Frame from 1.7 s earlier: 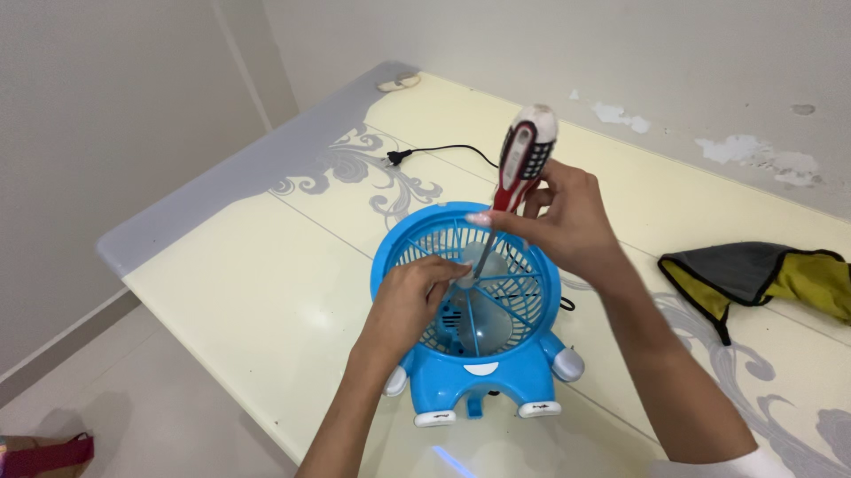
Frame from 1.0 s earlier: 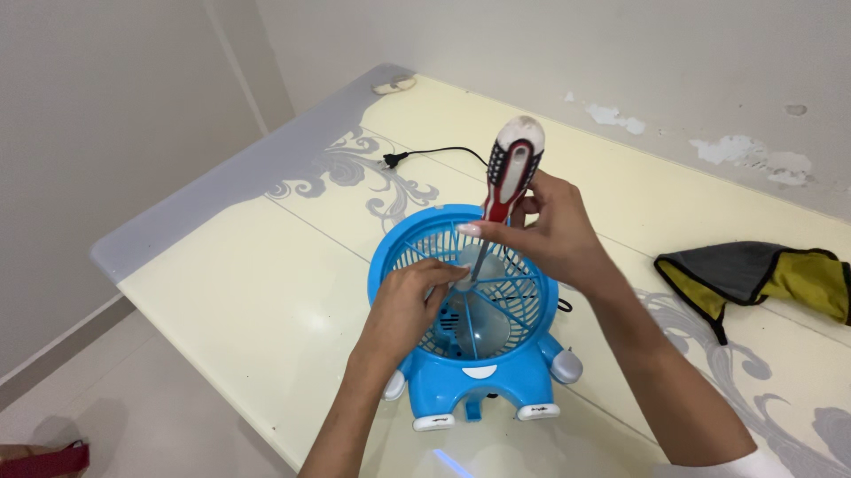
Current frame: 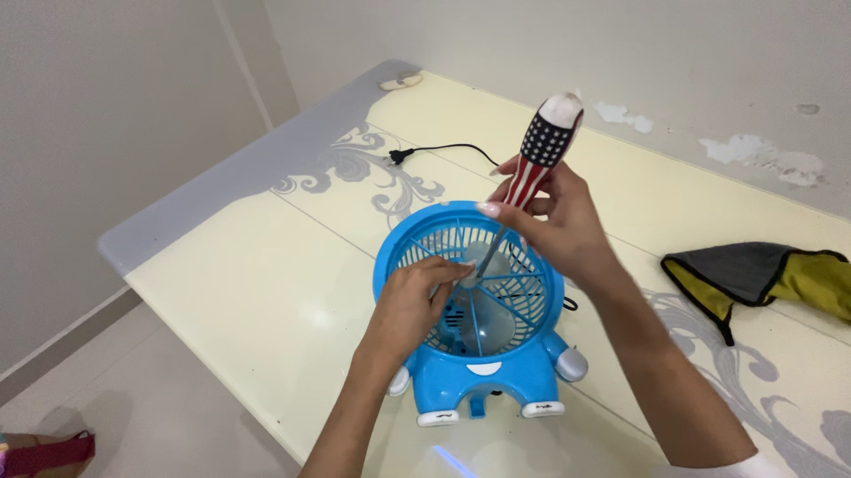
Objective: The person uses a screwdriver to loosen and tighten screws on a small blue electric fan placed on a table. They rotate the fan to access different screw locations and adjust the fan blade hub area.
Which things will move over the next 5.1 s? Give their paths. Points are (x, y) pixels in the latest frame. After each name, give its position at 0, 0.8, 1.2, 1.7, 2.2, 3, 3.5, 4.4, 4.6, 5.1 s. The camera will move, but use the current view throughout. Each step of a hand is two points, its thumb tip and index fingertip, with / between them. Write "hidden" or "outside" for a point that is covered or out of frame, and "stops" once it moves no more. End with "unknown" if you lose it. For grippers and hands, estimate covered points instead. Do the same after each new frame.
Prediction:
screwdriver with American flag handle: (533, 167) (524, 172) (512, 176) (525, 169) (520, 166) (527, 177) (580, 167) (650, 256) (651, 253) (728, 195)
left hand: (451, 284)/(471, 267) (447, 285)/(469, 268) (449, 284)/(469, 269) (449, 283)/(468, 266) (452, 284)/(469, 267) (451, 286)/(469, 270) (453, 282)/(465, 265) (564, 317)/(572, 303) (563, 316)/(570, 301) (546, 311)/(553, 262)
right hand: (487, 207)/(504, 176) (492, 217)/(499, 168) (487, 222)/(490, 194) (479, 203)/(509, 184) (495, 213)/(501, 187) (481, 216)/(509, 198) (535, 177)/(559, 167) (614, 255)/(617, 267) (616, 252)/(615, 266) (684, 184)/(677, 203)

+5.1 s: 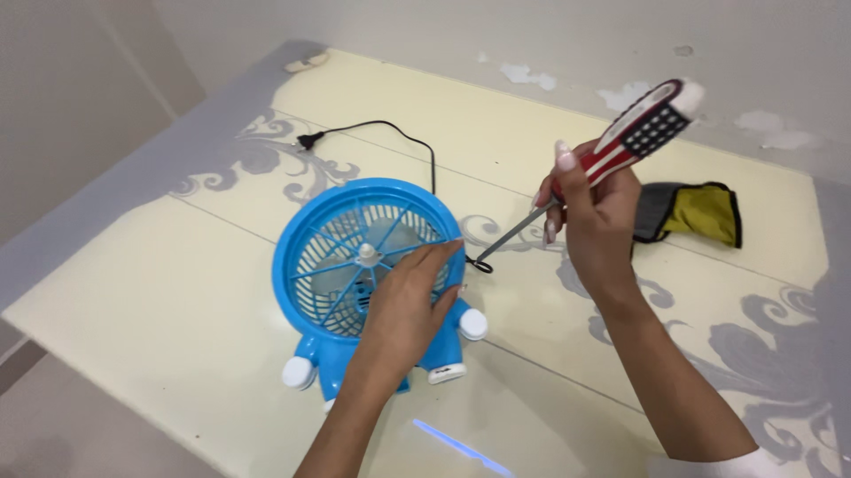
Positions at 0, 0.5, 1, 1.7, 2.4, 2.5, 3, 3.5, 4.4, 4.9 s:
screwdriver with American flag handle: (606, 158) (510, 149) (516, 154) (534, 154) (535, 152) (533, 152) (537, 149) (506, 141) (377, 162) (364, 171)
left hand: (457, 292)/(458, 242) (388, 286)/(383, 255) (376, 279)/(377, 260) (359, 257)/(378, 254) (360, 257)/(384, 259) (361, 256)/(384, 260) (361, 254)/(381, 255) (329, 248)/(351, 240) (355, 288)/(359, 268) (376, 260)/(363, 238)
right hand: (565, 150)/(564, 170) (469, 141)/(469, 163) (487, 137)/(480, 161) (513, 133)/(500, 158) (519, 133)/(502, 159) (517, 133)/(501, 162) (498, 135)/(492, 152) (488, 136)/(461, 157) (344, 187)/(363, 194) (310, 205)/(363, 195)

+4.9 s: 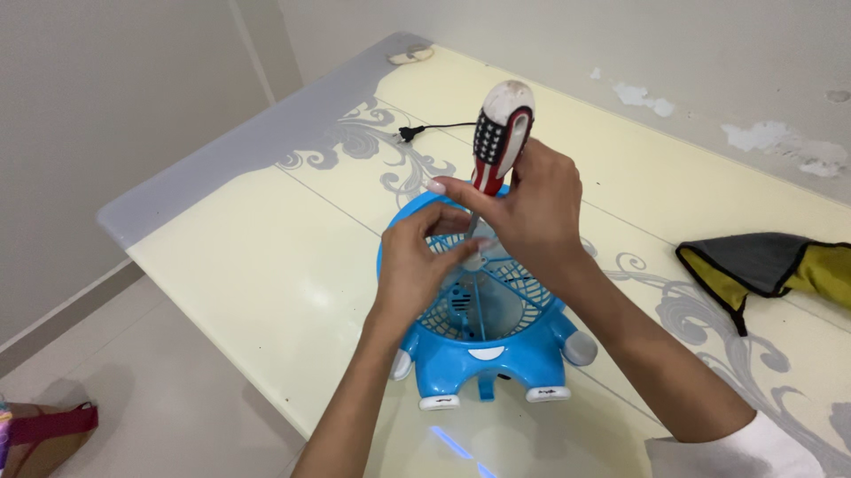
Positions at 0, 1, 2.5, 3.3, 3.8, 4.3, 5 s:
screwdriver with American flag handle: (493, 159) (447, 153) (469, 164) (472, 158) (471, 162) (465, 173) (472, 158)
left hand: (477, 247)/(466, 225) (463, 233)/(467, 221) (468, 234)/(471, 217) (472, 234)/(469, 215) (473, 234)/(476, 220) (468, 235)/(469, 221) (455, 306)/(454, 265)
right hand: (437, 185)/(486, 182) (457, 195)/(451, 165) (465, 211)/(460, 172) (454, 202)/(469, 169) (470, 212)/(458, 172) (451, 220)/(465, 176) (461, 200)/(477, 170)

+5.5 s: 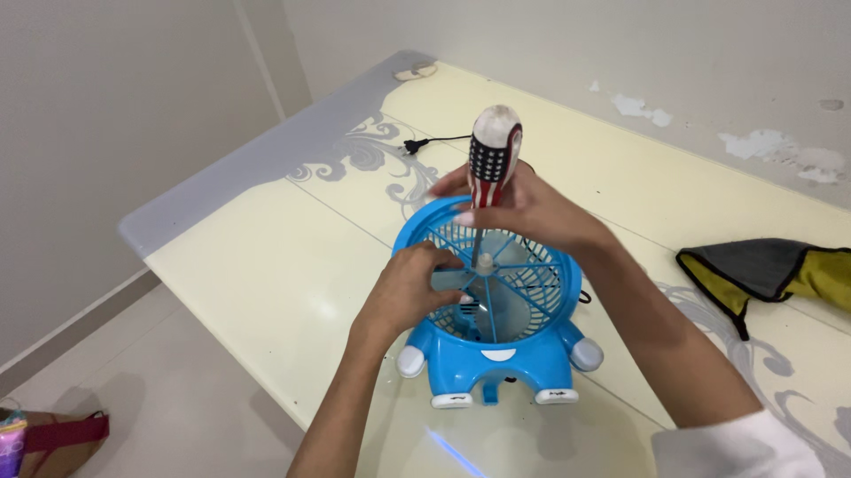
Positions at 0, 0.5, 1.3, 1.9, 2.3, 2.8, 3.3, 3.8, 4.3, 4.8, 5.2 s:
screwdriver with American flag handle: (488, 178) (486, 176) (505, 155) (504, 168) (481, 189) (488, 171) (552, 137) (582, 149) (572, 152) (561, 154) (527, 163)
left hand: (461, 304)/(459, 268) (467, 298)/(456, 270) (473, 287)/(459, 256) (468, 290)/(455, 270) (473, 297)/(455, 274) (471, 291)/(458, 271) (471, 291)/(457, 269) (462, 289)/(472, 252) (465, 286)/(474, 254) (466, 287)/(476, 255) (486, 263)/(480, 227)
right hand: (459, 217)/(465, 179) (449, 192)/(465, 227) (459, 165)/(496, 189) (454, 153)/(471, 190) (460, 228)/(402, 158) (451, 163)/(466, 197) (505, 119)/(516, 154) (539, 126)/(559, 174) (529, 131)/(547, 172) (511, 138)/(531, 177) (482, 144)/(498, 188)

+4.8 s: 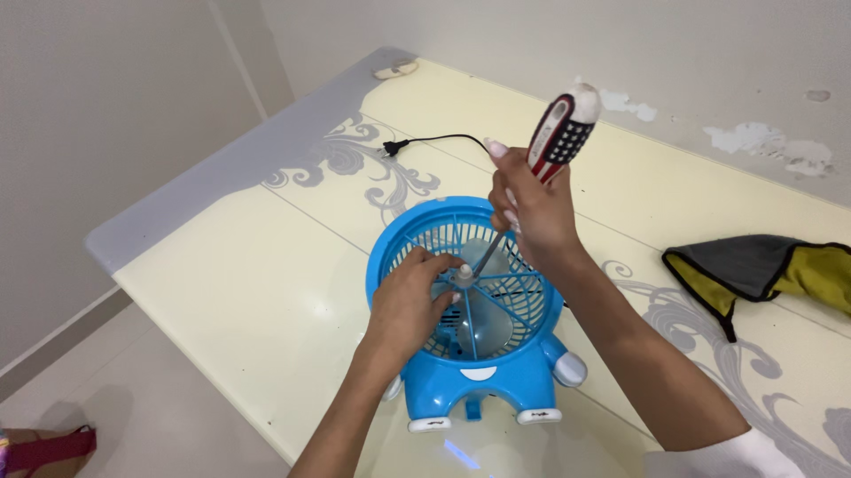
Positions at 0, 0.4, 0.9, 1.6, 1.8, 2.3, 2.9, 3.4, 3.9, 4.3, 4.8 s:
screwdriver with American flag handle: (544, 162) (508, 172) (499, 179) (513, 174) (530, 163) (513, 185) (531, 176) (530, 174) (515, 175) (520, 172) (530, 180)
left hand: (451, 300)/(461, 266) (470, 276)/(464, 238) (481, 257)/(488, 247) (488, 253)/(491, 245) (494, 255)/(488, 243) (486, 257)/(488, 248) (494, 251)/(493, 243) (497, 256)/(490, 245) (490, 255)/(492, 241) stops
right hand: (491, 145)/(514, 187) (460, 153)/(478, 199) (486, 210)/(480, 188) (502, 208)/(498, 169) (490, 178)/(523, 156) (500, 217)/(486, 180) (497, 207)/(503, 176) (486, 198)/(526, 172) (494, 215)/(502, 177) (501, 217)/(496, 169) (478, 211)/(509, 193)

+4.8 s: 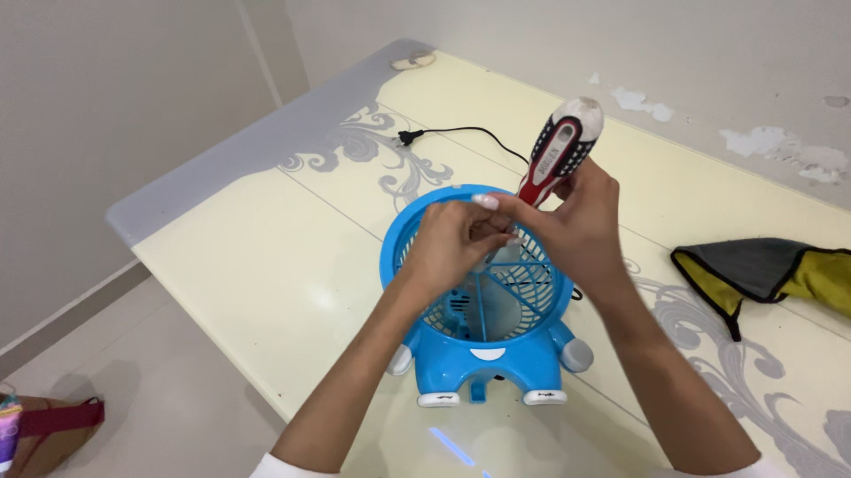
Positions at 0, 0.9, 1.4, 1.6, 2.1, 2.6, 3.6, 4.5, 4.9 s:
screwdriver with American flag handle: (547, 170) (536, 159) (546, 180) (522, 164) (550, 173) (553, 170) (537, 171) (536, 160) (579, 141)
right hand: (494, 198)/(525, 182) (523, 207)/(513, 162) (497, 208)/(532, 178) (522, 206)/(520, 164) (502, 196)/(540, 171) (513, 206)/(524, 187) (499, 207)/(524, 176) (510, 210)/(520, 180) (537, 175)/(549, 153)

